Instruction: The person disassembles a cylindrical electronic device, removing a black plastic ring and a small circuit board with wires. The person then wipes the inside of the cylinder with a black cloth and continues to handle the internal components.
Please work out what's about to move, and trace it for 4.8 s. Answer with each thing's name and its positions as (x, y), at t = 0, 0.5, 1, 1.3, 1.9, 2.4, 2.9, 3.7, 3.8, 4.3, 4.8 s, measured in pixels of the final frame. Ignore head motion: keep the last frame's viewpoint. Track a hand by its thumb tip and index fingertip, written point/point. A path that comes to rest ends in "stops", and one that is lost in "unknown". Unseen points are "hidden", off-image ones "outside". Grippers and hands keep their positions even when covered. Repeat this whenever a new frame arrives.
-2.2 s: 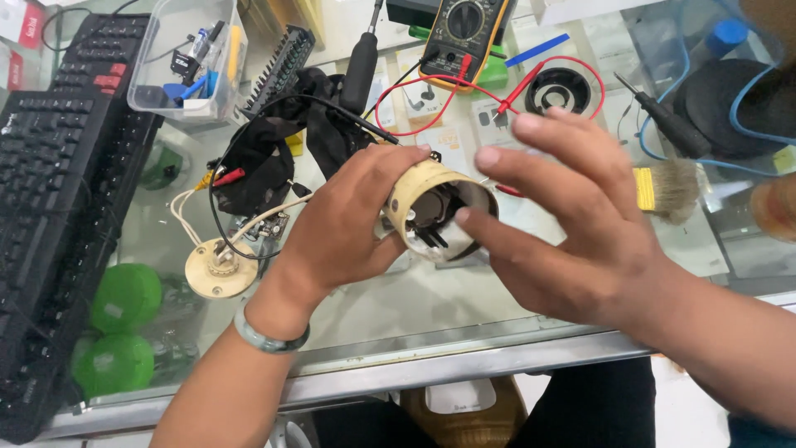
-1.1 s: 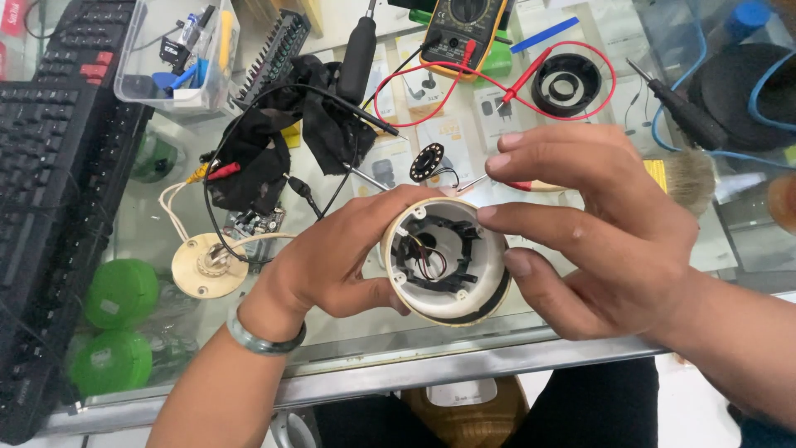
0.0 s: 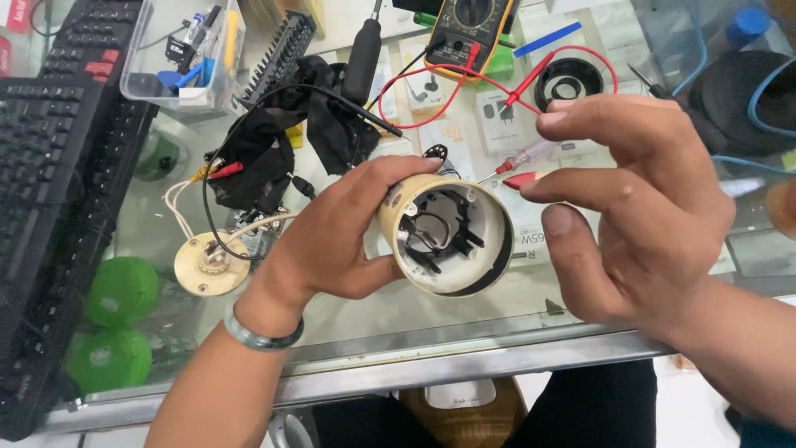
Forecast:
cream cylindrical camera housing: (442, 233) (451, 246) (452, 242) (449, 231) (444, 218) (448, 215) (449, 220) (445, 247) (443, 253) (442, 258) (444, 261)
black plastic ring bracket: (442, 233) (442, 233) (442, 233) (459, 244) (461, 232) (469, 227) (470, 233) (451, 252) (453, 258) (468, 271) (472, 275)
left hand: (426, 256)/(430, 165) (438, 270)/(437, 180) (442, 264)/(429, 178) (441, 247)/(423, 173) (440, 234)/(419, 160) (434, 232)/(426, 165) (425, 234)/(430, 165) (423, 274)/(445, 183) (427, 291)/(449, 186) (429, 298)/(456, 205) (432, 300)/(459, 221)
right hand: (564, 205)/(535, 183) (534, 214)/(512, 198) (537, 214)/(522, 193) (475, 297)/(486, 210) (456, 269)/(484, 190) (466, 261)/(498, 200) (477, 277)/(498, 203) (539, 228)/(480, 230) (511, 256)/(456, 239) (495, 278)/(465, 238) (491, 286)/(473, 250)

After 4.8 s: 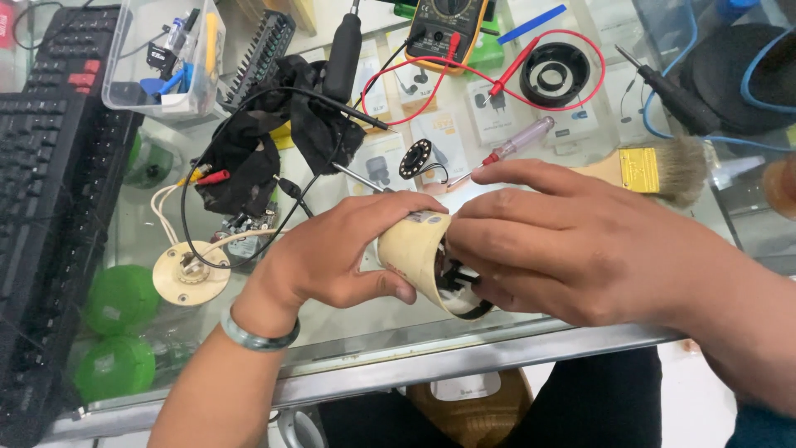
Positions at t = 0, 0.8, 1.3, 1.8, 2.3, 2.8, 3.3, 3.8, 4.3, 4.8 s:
cream cylindrical camera housing: (429, 258) (421, 247) (389, 184) (356, 142) (364, 143) (344, 137) stops
black plastic ring bracket: (458, 271) (452, 264) (476, 200) (443, 195) (428, 196) (430, 199) (386, 145) (380, 150) (396, 163) (422, 182)
large screwdriver with clear grey handle: (361, 178) (361, 178) (361, 178) (361, 178) (361, 178) (361, 178) (372, 342) (392, 262) (413, 210) (414, 254)
round cream mounting base with cable: (190, 273) (190, 273) (173, 281) (153, 296) stops
left hand: (417, 298)/(443, 216) (408, 290)/(434, 192) (393, 229)/(374, 138) (365, 183)/(327, 116) (369, 179)/(330, 96) (425, 247)/(407, 171) (385, 169)/(354, 119) (371, 173)/(346, 121) (396, 203)/(356, 137) (416, 226)/(391, 152)
right hand: (473, 282)/(453, 247) (493, 283)/(469, 244) (505, 236)/(506, 168) (450, 228)/(459, 169) (444, 246)/(451, 161) (464, 203)/(452, 156) (412, 393)/(368, 375) (455, 247)/(420, 241) (458, 204)/(448, 202) (439, 218)/(441, 143)

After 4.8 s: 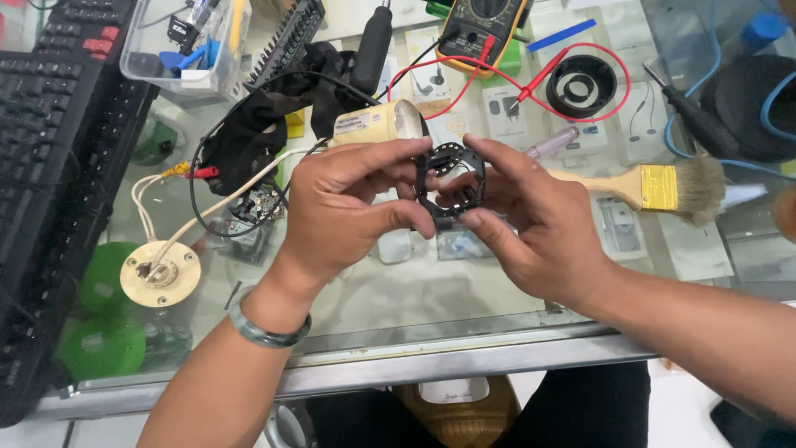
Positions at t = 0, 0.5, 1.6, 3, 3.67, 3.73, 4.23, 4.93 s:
cream cylindrical camera housing: (379, 127) (379, 127) (379, 127) (327, 133) (224, 140) (229, 143) (250, 154) (346, 133)
black plastic ring bracket: (449, 180) (453, 190) (452, 179) (495, 122) stops
black cloth: (261, 122) (261, 122) (261, 122) (261, 122) (347, 67) (330, 53) outside (340, 247)
round cream mounting base with cable: (159, 274) (159, 274) (159, 274) (161, 272) (142, 278) (140, 275) (137, 275) (146, 275)
left hand: (440, 224)/(424, 147) (432, 214)/(424, 152) (435, 170)/(431, 148) (335, 150)/(302, 79) (255, 161)/(188, 70) (265, 167)/(200, 73) (298, 168)/(217, 95) (348, 160)/(338, 79)
right hand: (466, 217)/(476, 143) (456, 233)/(486, 172) (457, 212)/(454, 140) outside/(745, 18) (363, 35)/(367, 21) (359, 45)/(371, 37) outside (524, 75)/(509, 63)

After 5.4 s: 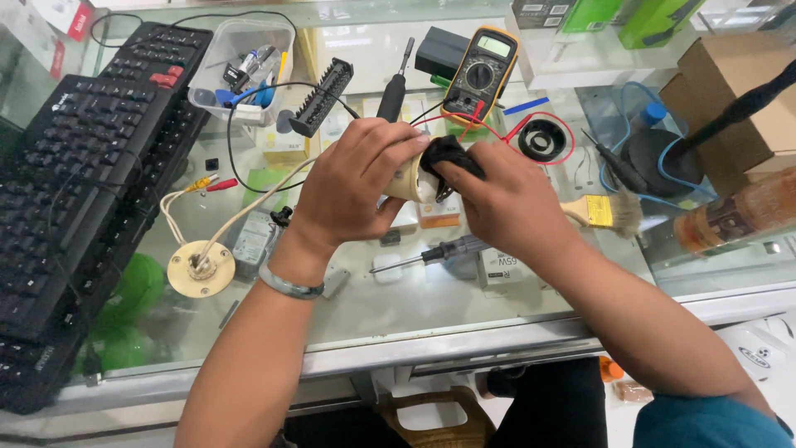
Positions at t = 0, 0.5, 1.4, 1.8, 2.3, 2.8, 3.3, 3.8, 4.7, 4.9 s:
cream cylindrical camera housing: (417, 171) (427, 172) (428, 191) (420, 181) (400, 160) (395, 153) (408, 165) (406, 191) (430, 198) (409, 182)
black cloth: (448, 158) (492, 226) (464, 194) (453, 185) (464, 230) (549, 84) (594, 74) (440, 203) (462, 265) (470, 250)
large screwdriver with clear grey handle: (442, 253) (442, 253) (442, 253) (442, 253) (481, 261) (509, 188) (538, 113) (563, 116) stops
round cream mounting base with cable: (200, 268) (200, 268) (245, 242) (243, 245) (243, 242) (244, 242) (252, 238) (267, 228) (316, 214) (304, 215)
left hand: (410, 181)/(426, 139) (409, 182)/(432, 144) (412, 208)/(437, 143) (405, 194)/(416, 125) (389, 174)/(387, 106) (386, 167)/(380, 99) (400, 180)/(395, 109) (404, 181)/(406, 154) (429, 182)/(424, 172) (412, 175)/(403, 155)
right hand: (460, 174)/(444, 168) (463, 200)/(438, 188) (462, 212)/(450, 205) (460, 220)/(432, 198) (396, 340)/(394, 310) (520, 100)/(528, 108) (575, 88)/(583, 60) (440, 245)/(413, 214) (423, 247)/(400, 230) (447, 243)/(423, 240)

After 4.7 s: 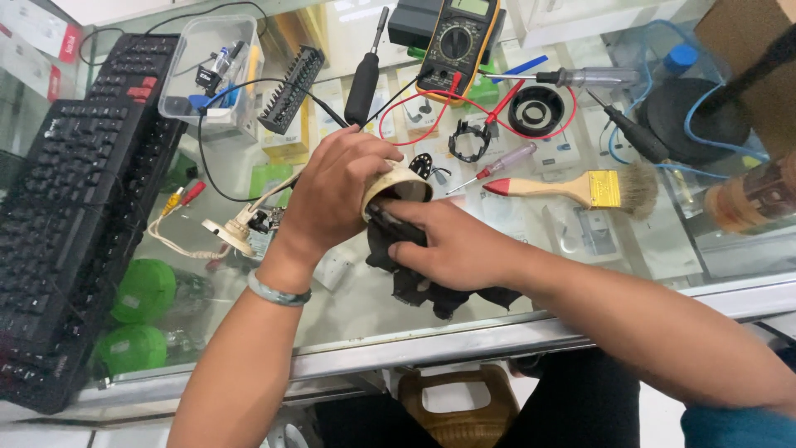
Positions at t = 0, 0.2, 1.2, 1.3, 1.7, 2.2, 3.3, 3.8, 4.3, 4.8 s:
cream cylindrical camera housing: (394, 194) (371, 177) (370, 178) (373, 177) (394, 196) (390, 185) (409, 222) (411, 235) (400, 228) (398, 220)
black cloth: (417, 271) (418, 257) (410, 245) (420, 242) (440, 263) stops
left hand: (397, 175)/(386, 166) (380, 168)/(361, 149) (382, 176)/(364, 142) (384, 177)/(366, 142) (391, 201)/(396, 163) (411, 226)/(385, 139) (407, 207)/(401, 214) (413, 218)/(408, 228) (399, 208)/(396, 216) (393, 203)/(391, 217)
right hand: (391, 247)/(371, 229) (414, 242)/(391, 240) (403, 237)/(413, 234) (408, 220)/(409, 212) (410, 188)/(389, 204) (417, 177)/(411, 172) (422, 183)/(416, 184) (416, 187)/(416, 202) (417, 195)/(406, 193) (402, 204)/(406, 203)

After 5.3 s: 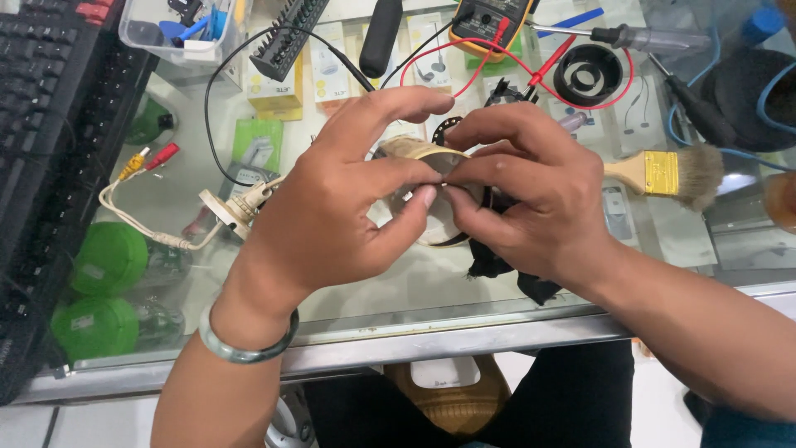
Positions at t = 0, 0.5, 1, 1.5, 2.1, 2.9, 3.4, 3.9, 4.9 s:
cream cylindrical camera housing: (425, 193) (426, 200) (432, 215) (427, 230) (423, 231) (433, 235) (427, 225) (433, 232) (436, 252)
left hand: (428, 181)/(428, 190) (430, 187)/(421, 199) (420, 195)/(420, 213) (415, 203)/(428, 193) (423, 195)/(429, 189) (422, 184)/(436, 188) (429, 200)/(433, 189) (430, 191)/(446, 186) (419, 216)/(430, 219)
right hand: (447, 177)/(451, 177) (450, 186)/(453, 194) (442, 194)/(443, 197) (449, 212)/(446, 206) (441, 215)/(440, 209) (445, 206)/(446, 200) (448, 197)/(440, 194) (442, 209)/(435, 203) (439, 233)/(427, 230)

